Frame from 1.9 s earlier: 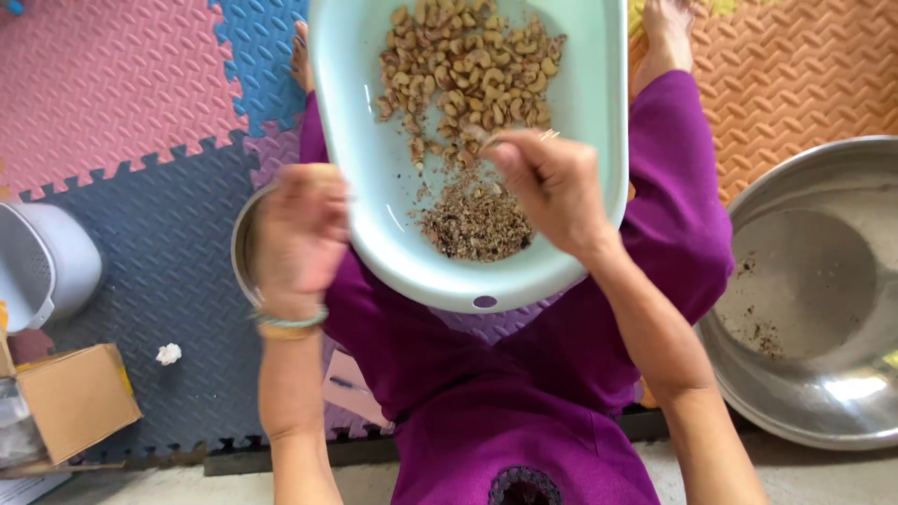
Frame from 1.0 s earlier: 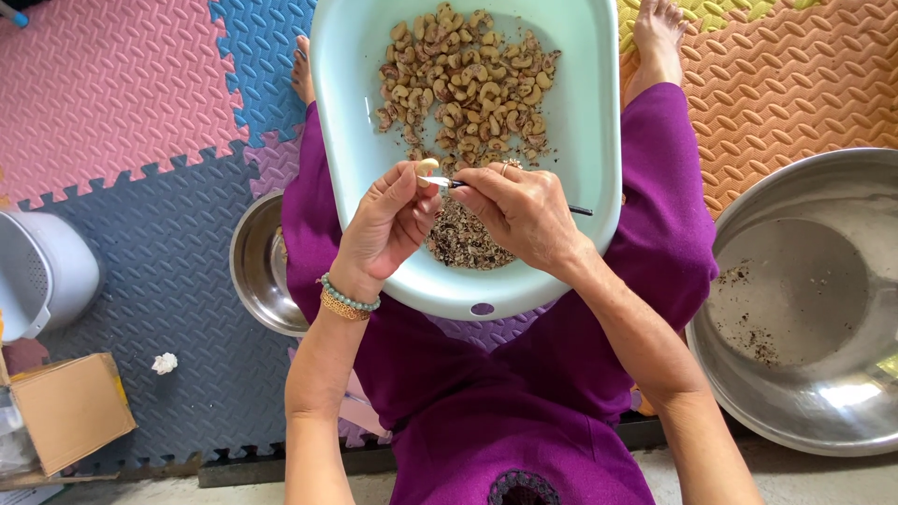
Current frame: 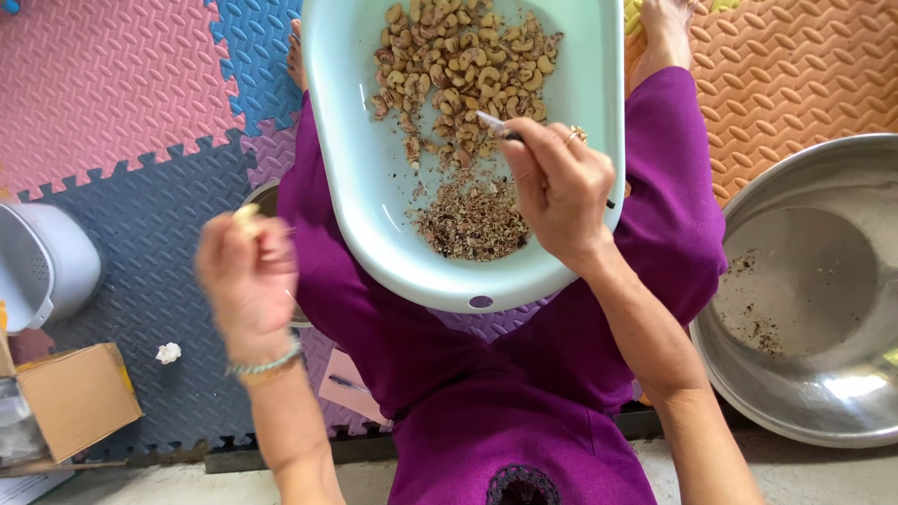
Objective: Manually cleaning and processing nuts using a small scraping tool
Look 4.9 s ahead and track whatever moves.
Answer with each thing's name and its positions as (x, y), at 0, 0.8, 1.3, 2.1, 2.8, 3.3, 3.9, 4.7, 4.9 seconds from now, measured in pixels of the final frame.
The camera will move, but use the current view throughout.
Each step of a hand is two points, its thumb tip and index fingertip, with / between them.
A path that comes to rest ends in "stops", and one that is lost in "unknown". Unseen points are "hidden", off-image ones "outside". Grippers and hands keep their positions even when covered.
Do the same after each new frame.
small black-handled scraping knife: (507, 133) (538, 115) (542, 117) (522, 126) (495, 149) stops
pale cashew nut: hidden hidden hidden (481, 106) (465, 128) stops
left hand: (250, 220)/(247, 225) (444, 140)/(454, 134) (473, 113)/(483, 105) (475, 120)/(478, 88) (460, 142)/(464, 110) (461, 145)/(458, 114) (455, 140)/(459, 113) (452, 142)/(455, 115) (463, 144)/(456, 117)
right hand: (516, 142)/(502, 130) (542, 123)/(526, 119) (536, 130)/(535, 116) (522, 139)/(523, 127) (500, 154)/(491, 149) (498, 148)/(496, 140) (497, 152)/(488, 147) (502, 146)/(492, 133) (496, 150)/(491, 140)

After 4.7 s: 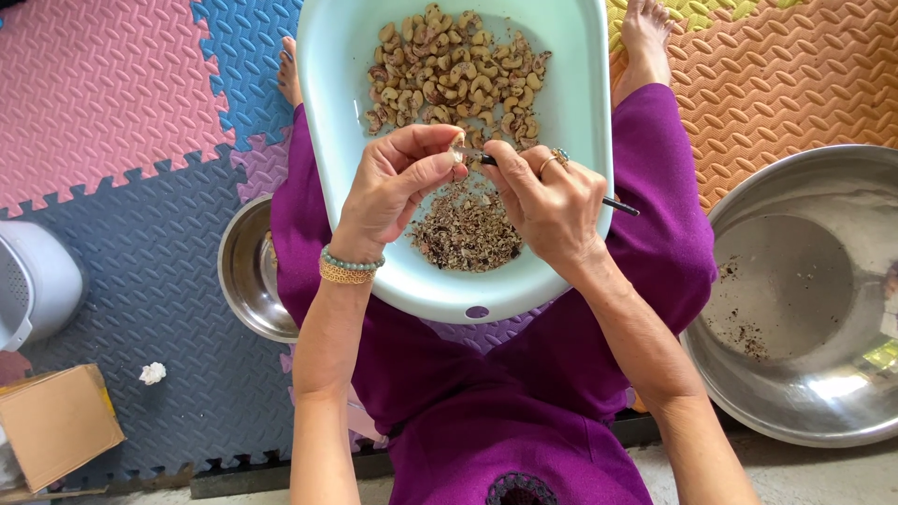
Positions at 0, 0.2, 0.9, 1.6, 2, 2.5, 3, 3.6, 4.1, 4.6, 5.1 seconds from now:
small black-handled scraping knife: (487, 160) (487, 159) (496, 151) (487, 157) (516, 132) (481, 168) (494, 152) (527, 133) (517, 136) (502, 146) (506, 146)
pale cashew nut: (457, 143) (459, 144) (456, 145) (455, 146) (447, 144) (454, 148) (459, 163) hidden hidden hidden hidden
pale cashew nut: hidden hidden hidden hidden hidden hidden hidden hidden hidden (478, 148) (484, 170)
left hand: (449, 157)/(452, 131) (460, 159)/(453, 133) (448, 154)/(445, 131) (441, 155)/(447, 135) (433, 149)/(443, 124) (441, 154)/(455, 129) (455, 173)/(461, 151) (246, 258)/(211, 230) (446, 144)/(455, 140) (475, 157)/(480, 143) (482, 175)/(487, 150)
right hand: (498, 161)/(489, 148) (493, 165)/(487, 155) (506, 155)/(491, 136) (500, 156)/(488, 142) (524, 142)/(510, 135) (488, 172)/(479, 165) (503, 154)/(493, 136) (524, 140)/(526, 125) (524, 141)/(512, 126) (491, 157)/(496, 138) (495, 159)/(490, 152)

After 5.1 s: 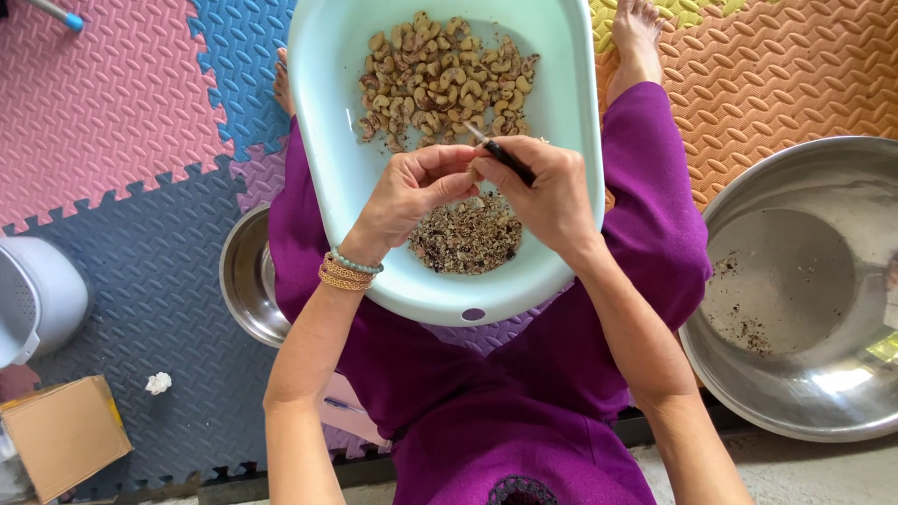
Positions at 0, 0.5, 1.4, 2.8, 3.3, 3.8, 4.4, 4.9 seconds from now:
small black-handled scraping knife: (495, 149) (506, 148) (481, 188) (473, 178) (473, 172) (478, 169) (469, 174) (470, 161)
pale cashew nut: (474, 173) (470, 170) (452, 169) (449, 161) (445, 161) (441, 161) stops
left hand: (473, 178)/(477, 153) (468, 184)/(474, 157) (451, 192)/(450, 163) (449, 182)/(446, 152) (445, 176)/(447, 154) (438, 174)/(446, 152) (432, 175)/(442, 149) (428, 168)/(439, 147)
right hand: (485, 162)/(480, 155) (489, 164)/(488, 151) (489, 191)/(479, 189) (479, 180)/(473, 178) (480, 174)/(477, 164) (488, 175)/(474, 170) (478, 178)/(471, 174) (482, 163)/(474, 148)

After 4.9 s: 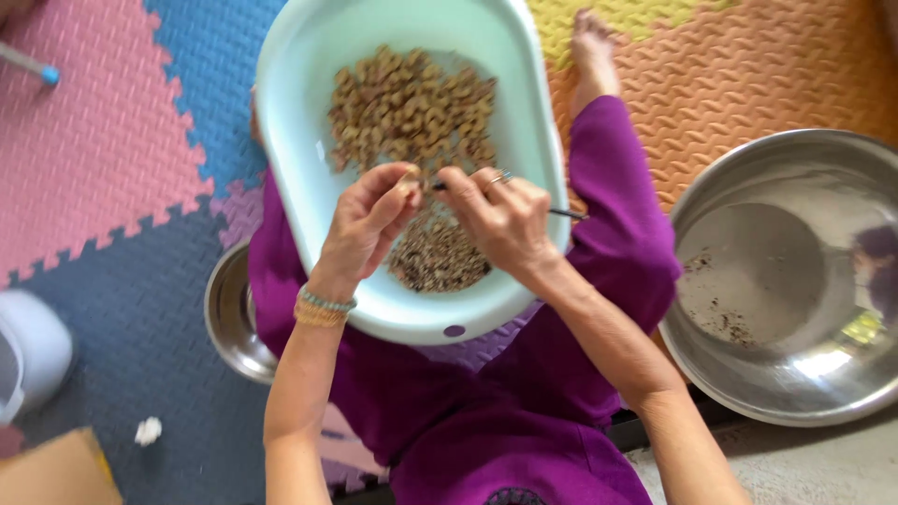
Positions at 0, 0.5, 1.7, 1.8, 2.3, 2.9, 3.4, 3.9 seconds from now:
small black-handled scraping knife: (441, 185) (457, 197) (447, 189) (443, 197) (442, 195) (445, 191) (448, 189) (440, 194)
pale cashew nut: (410, 182) (431, 192) (412, 179) (412, 181) (413, 182) (414, 187) (421, 192) (413, 185)
left hand: (402, 194)/(411, 173) (425, 204)/(436, 193) (402, 186)/(405, 164) (401, 187)/(404, 163) (403, 189)/(407, 168) (400, 195)/(407, 178) (407, 196)/(413, 181) (407, 194)/(409, 172)
right hand: (451, 186)/(443, 173) (440, 202)/(438, 186) (457, 199)/(441, 184) (451, 204)/(436, 188) (452, 200)/(442, 190) (457, 194)/(442, 173) (455, 191)/(441, 173) (451, 197)/(437, 188)

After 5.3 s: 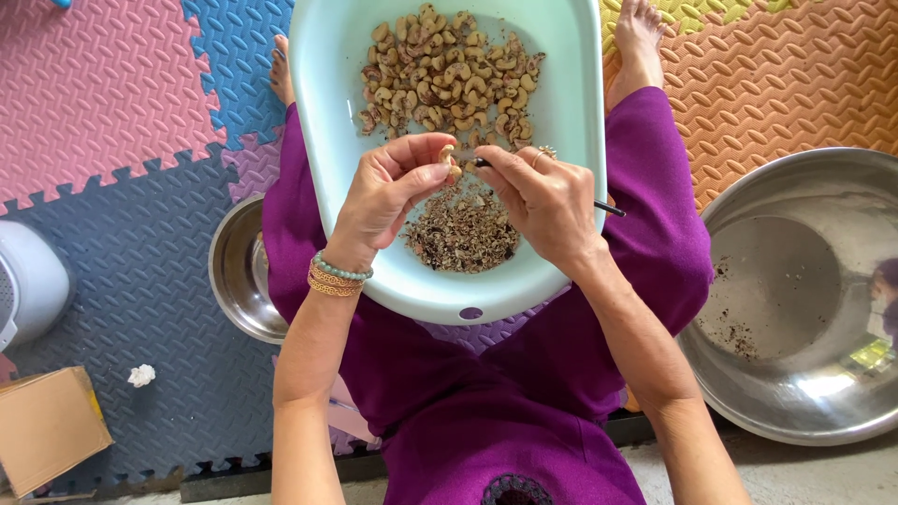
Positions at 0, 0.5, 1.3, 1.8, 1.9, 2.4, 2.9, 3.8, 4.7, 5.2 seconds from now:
small black-handled scraping knife: (481, 163) (475, 162) (648, 124) (472, 165) (464, 169) (466, 174) (477, 161) (464, 175) (466, 168) (460, 174)
pale cashew nut: (449, 159) (445, 154) (566, 95) (432, 151) (432, 154) (440, 162) (439, 163) (442, 169) stops
left hand: (445, 164)/(447, 140) (447, 164)/(442, 139) (568, 116)/(568, 80) (440, 164)/(431, 130) (438, 170)/(430, 138) (445, 179)/(436, 152) (440, 177)/(436, 153) (438, 174)/(438, 153) (433, 173)/(435, 155) (439, 175)/(432, 160)
right hand: (486, 166)/(479, 153) (485, 169)/(473, 159) (643, 119)/(630, 116) (481, 168)/(468, 158) (473, 175)/(460, 162) (472, 181)/(469, 171) (486, 167)/(475, 158) (475, 176)/(466, 166) (473, 174)/(465, 161) (468, 177)/(459, 168)

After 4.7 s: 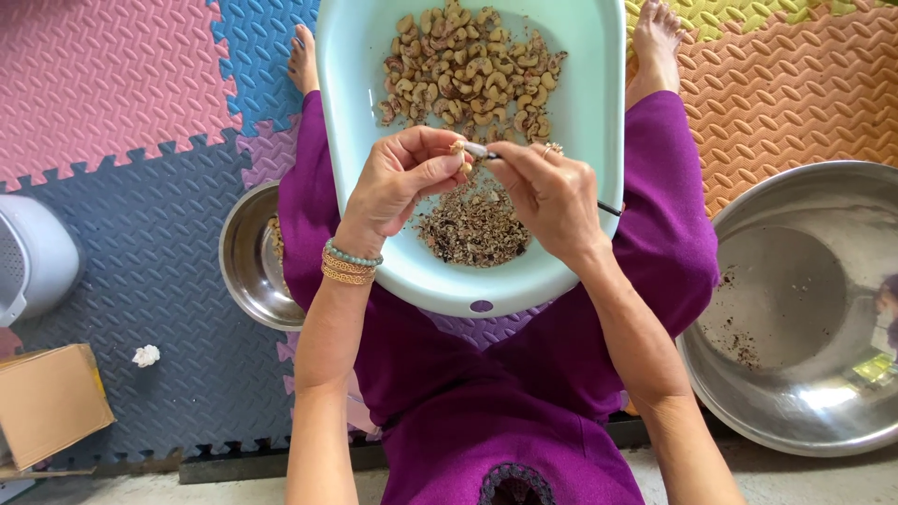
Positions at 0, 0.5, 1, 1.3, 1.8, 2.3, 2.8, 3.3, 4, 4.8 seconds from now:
small black-handled scraping knife: (490, 154) (483, 161) (493, 145) (500, 154) (498, 159) (498, 152) (504, 142) (488, 159) (489, 150) (500, 144)
pale cashew nut: (462, 154) (462, 158) (462, 158) (457, 146) (459, 145) (459, 139) (457, 133) (466, 144) (464, 142) (476, 147)
left hand: (456, 158)/(458, 141) (462, 161)/(454, 146) (458, 160)/(458, 145) (451, 147)/(450, 122) (450, 146)/(452, 122) (450, 137)/(452, 112) (448, 137)/(447, 108) (460, 153)/(464, 128) (461, 150)/(463, 130) (465, 156)/(477, 138)
right hand: (497, 161)/(489, 148) (491, 164)/(483, 154) (502, 148)/(491, 142) (483, 165)/(487, 146) (476, 167)/(480, 139) (478, 160)/(480, 137) (487, 149)/(483, 131) (460, 167)/(467, 145) (464, 158)/(475, 151) (473, 157)/(484, 153)

